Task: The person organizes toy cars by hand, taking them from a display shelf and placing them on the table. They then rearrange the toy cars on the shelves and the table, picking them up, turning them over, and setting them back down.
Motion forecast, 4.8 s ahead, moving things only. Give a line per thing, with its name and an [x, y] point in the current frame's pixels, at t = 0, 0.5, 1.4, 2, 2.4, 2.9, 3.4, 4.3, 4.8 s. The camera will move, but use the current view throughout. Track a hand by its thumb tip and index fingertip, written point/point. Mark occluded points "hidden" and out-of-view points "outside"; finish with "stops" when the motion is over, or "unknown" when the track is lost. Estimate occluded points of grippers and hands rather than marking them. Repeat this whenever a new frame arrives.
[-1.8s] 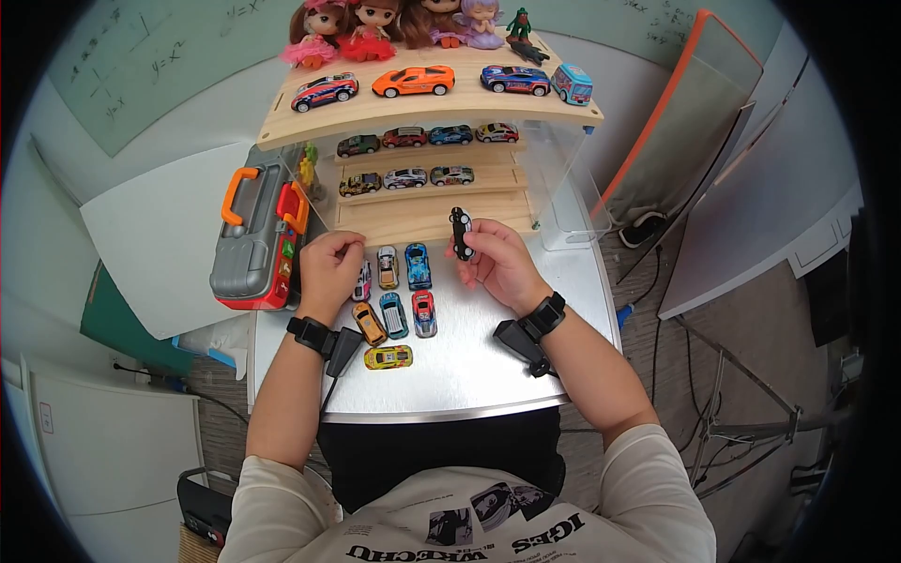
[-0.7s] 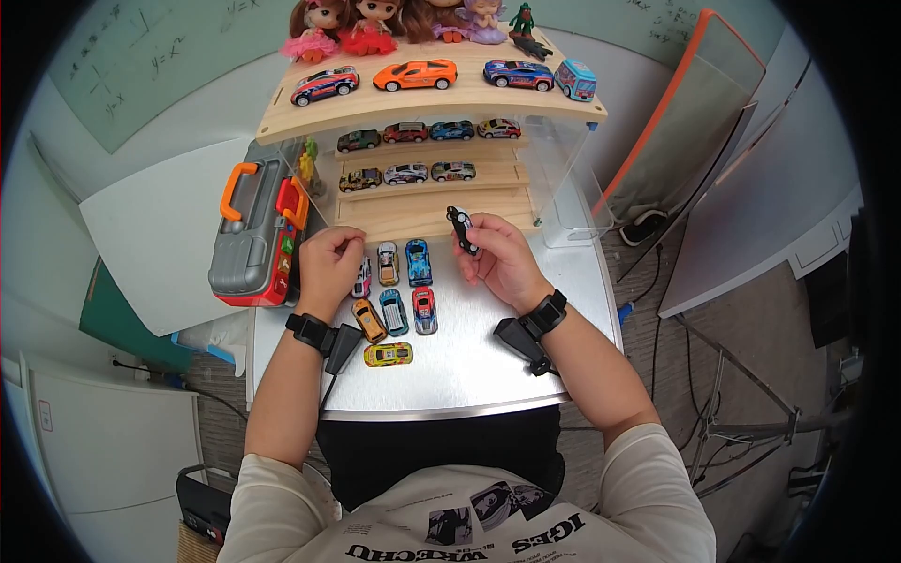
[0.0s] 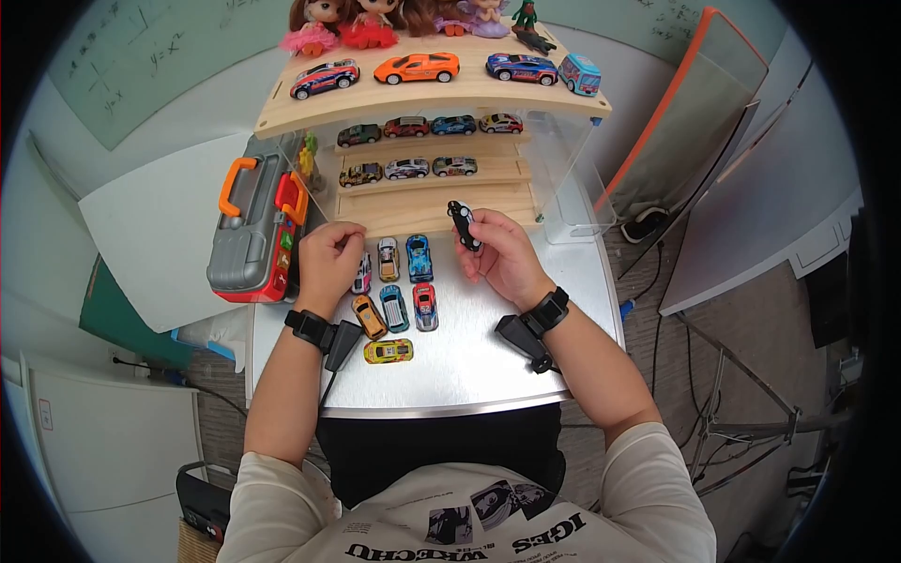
white toy car with black markings: [463, 225] [461, 227] [454, 233] [447, 242] stops
right hand: [473, 224]/[462, 228] [471, 226]/[462, 231] [464, 234]/[456, 237] [454, 244]/[449, 246] stops

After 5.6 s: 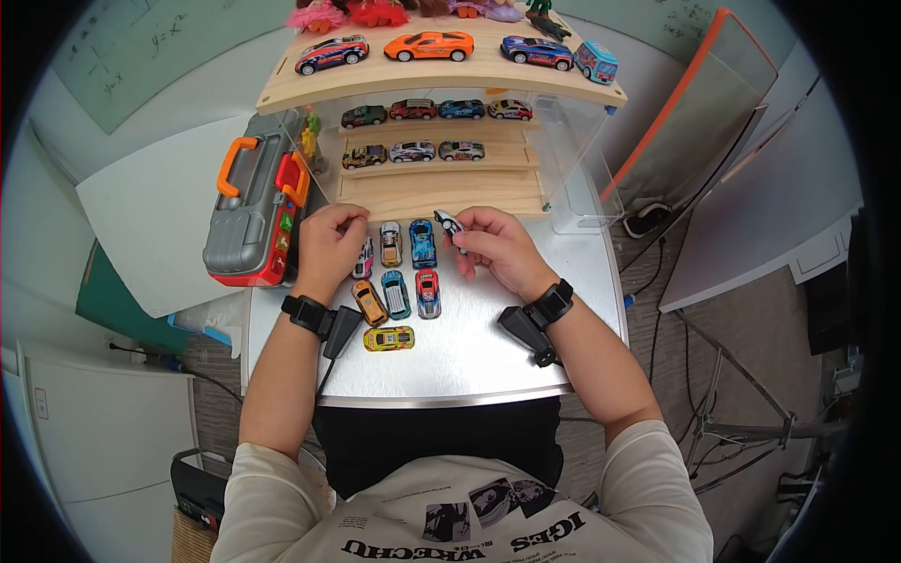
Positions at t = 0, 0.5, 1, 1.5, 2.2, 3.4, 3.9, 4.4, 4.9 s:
white toy car with black markings: [450, 229] [450, 229] [450, 230] [449, 232] [448, 232] [495, 159] [497, 152] [489, 152] [499, 153]
right hand: [456, 237]/[450, 234] [456, 237]/[449, 236] [454, 238]/[448, 237] [454, 240]/[447, 237] [452, 241]/[446, 237] [500, 171]/[506, 152] [509, 146]/[509, 145] [506, 149]/[504, 146] [470, 174]/[456, 155]

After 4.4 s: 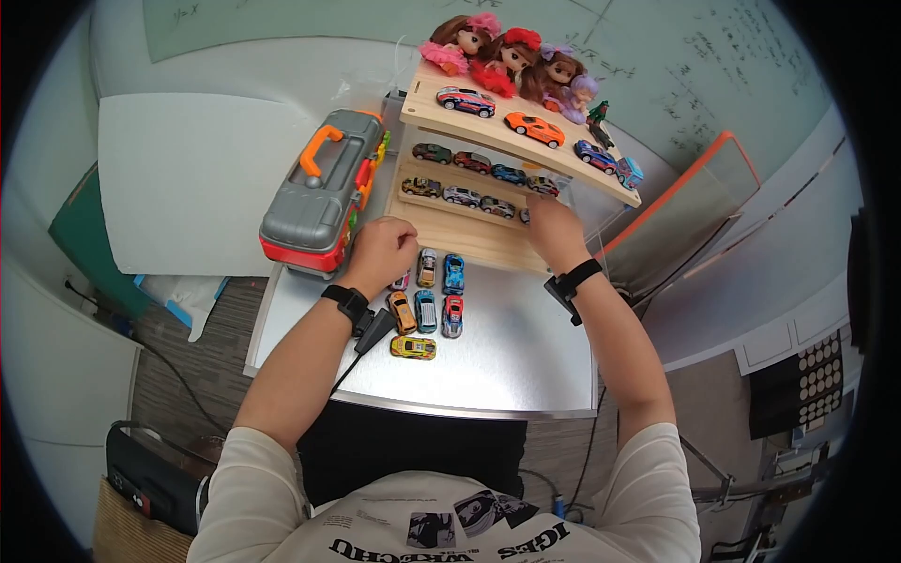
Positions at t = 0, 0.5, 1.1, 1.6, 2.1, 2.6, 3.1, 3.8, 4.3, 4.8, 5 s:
red and blue toy car: [452, 317] [452, 317] [452, 317] [451, 325] [466, 231] [416, 221] [408, 220] stops
bright blue patterned toy car: [453, 273] [453, 273] [453, 273] [453, 273] [453, 273] [453, 273] [450, 278] [470, 237] [447, 229] [441, 227] [438, 227]
right hand: [538, 216]/[535, 214] [510, 228]/[501, 210] [453, 293]/[472, 288] [444, 336]/[471, 328] [465, 244]/[476, 230] [433, 230]/[425, 219] [442, 245]/[451, 238] [480, 245]/[477, 228] [460, 239]/[452, 226] [456, 236]/[447, 226] [444, 242]/[444, 231]

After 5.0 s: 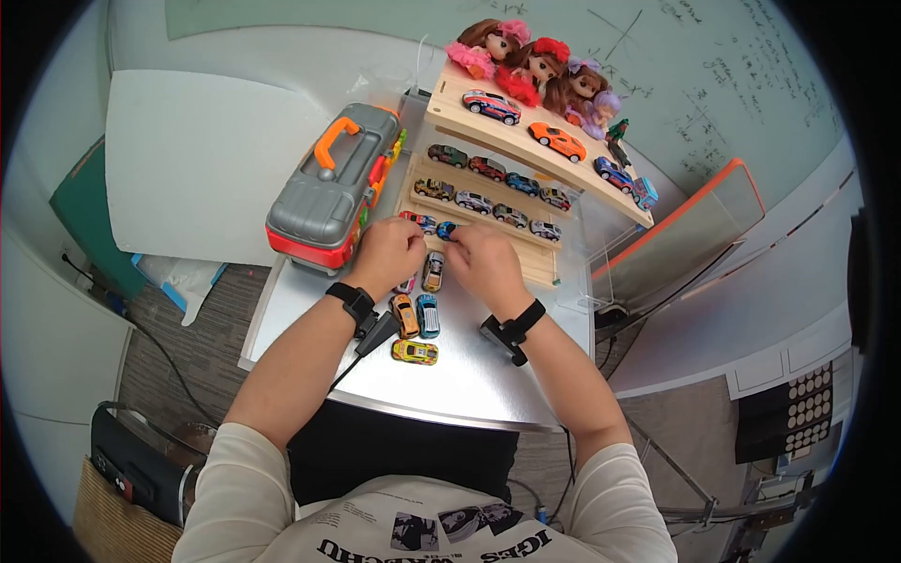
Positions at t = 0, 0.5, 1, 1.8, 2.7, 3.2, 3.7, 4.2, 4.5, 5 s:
white and gold toy car: [432, 272] [442, 267] [504, 253] [492, 243] stops
light blue toy car with striped roof: [428, 315] [428, 315] [428, 315] [428, 315] [436, 306] [520, 266] [530, 255] stops
right hand: [454, 247]/[455, 236] [444, 278]/[455, 269] [511, 260]/[514, 247] [498, 250]/[501, 243] [444, 315]/[453, 305] [525, 278]/[530, 270] [545, 257]/[542, 254] [539, 257]/[536, 256] [519, 262]/[523, 256] [415, 351]/[437, 334]

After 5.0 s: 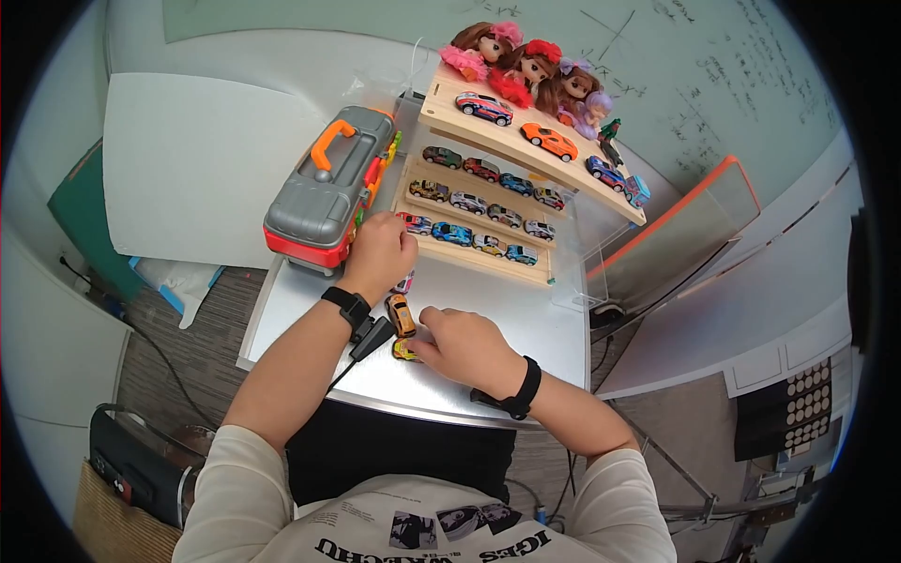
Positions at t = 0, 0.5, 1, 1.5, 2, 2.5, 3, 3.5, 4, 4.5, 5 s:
yellow toy car: [408, 349] [457, 312] [464, 281] [460, 285] [457, 287] [458, 287] [458, 286] [458, 287] [459, 286] [463, 294] [468, 299]
right hand: [411, 350]/[432, 333] [461, 326]/[467, 313] [465, 292]/[473, 279] [459, 299]/[468, 278] [465, 296]/[467, 282] [465, 292]/[469, 283] [465, 290]/[469, 281] [468, 290]/[466, 280] [469, 292]/[458, 268] [466, 300]/[461, 279] [467, 295]/[471, 283]

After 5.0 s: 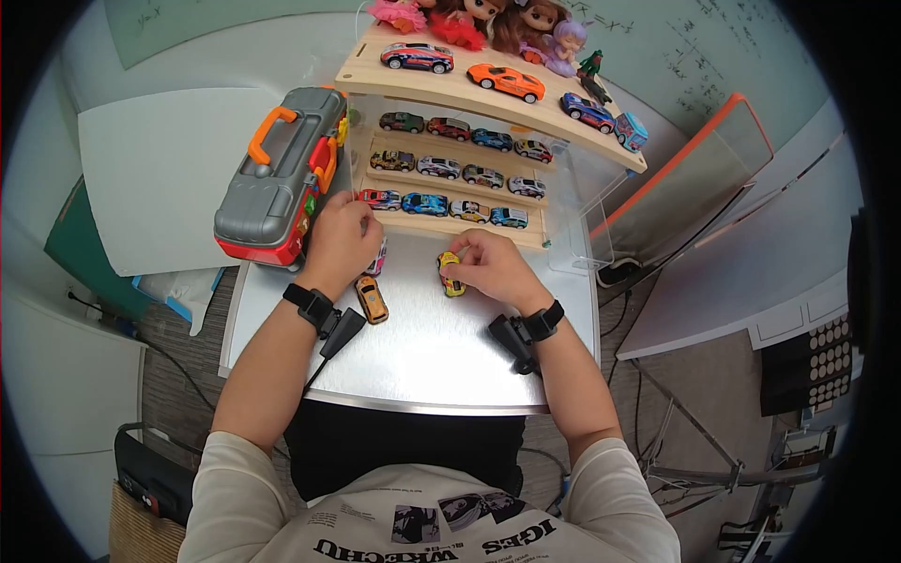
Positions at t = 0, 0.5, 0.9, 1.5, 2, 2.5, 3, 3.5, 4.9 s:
yellow toy car: [450, 274] [454, 274] [466, 279] [558, 293] [532, 299] [518, 308] stops
pink and white toy car: [377, 259] [377, 259] [377, 259] [378, 252] [380, 246] [400, 272] [404, 289] stops
left hand: [369, 220]/[367, 217] [369, 220]/[368, 217] [369, 220]/[367, 217] [380, 246]/[358, 242] [392, 293]/[381, 250] [384, 309]/[398, 274] [388, 330]/[406, 294] [393, 332]/[411, 297] [401, 330]/[414, 298]
right hand: [446, 272]/[451, 257] [448, 280]/[447, 259] [461, 278]/[484, 271] [559, 290]/[567, 285] [528, 313]/[539, 297] [544, 301]/[555, 275] [582, 267]/[588, 257] [551, 317]/[555, 299] [587, 289]/[585, 281]

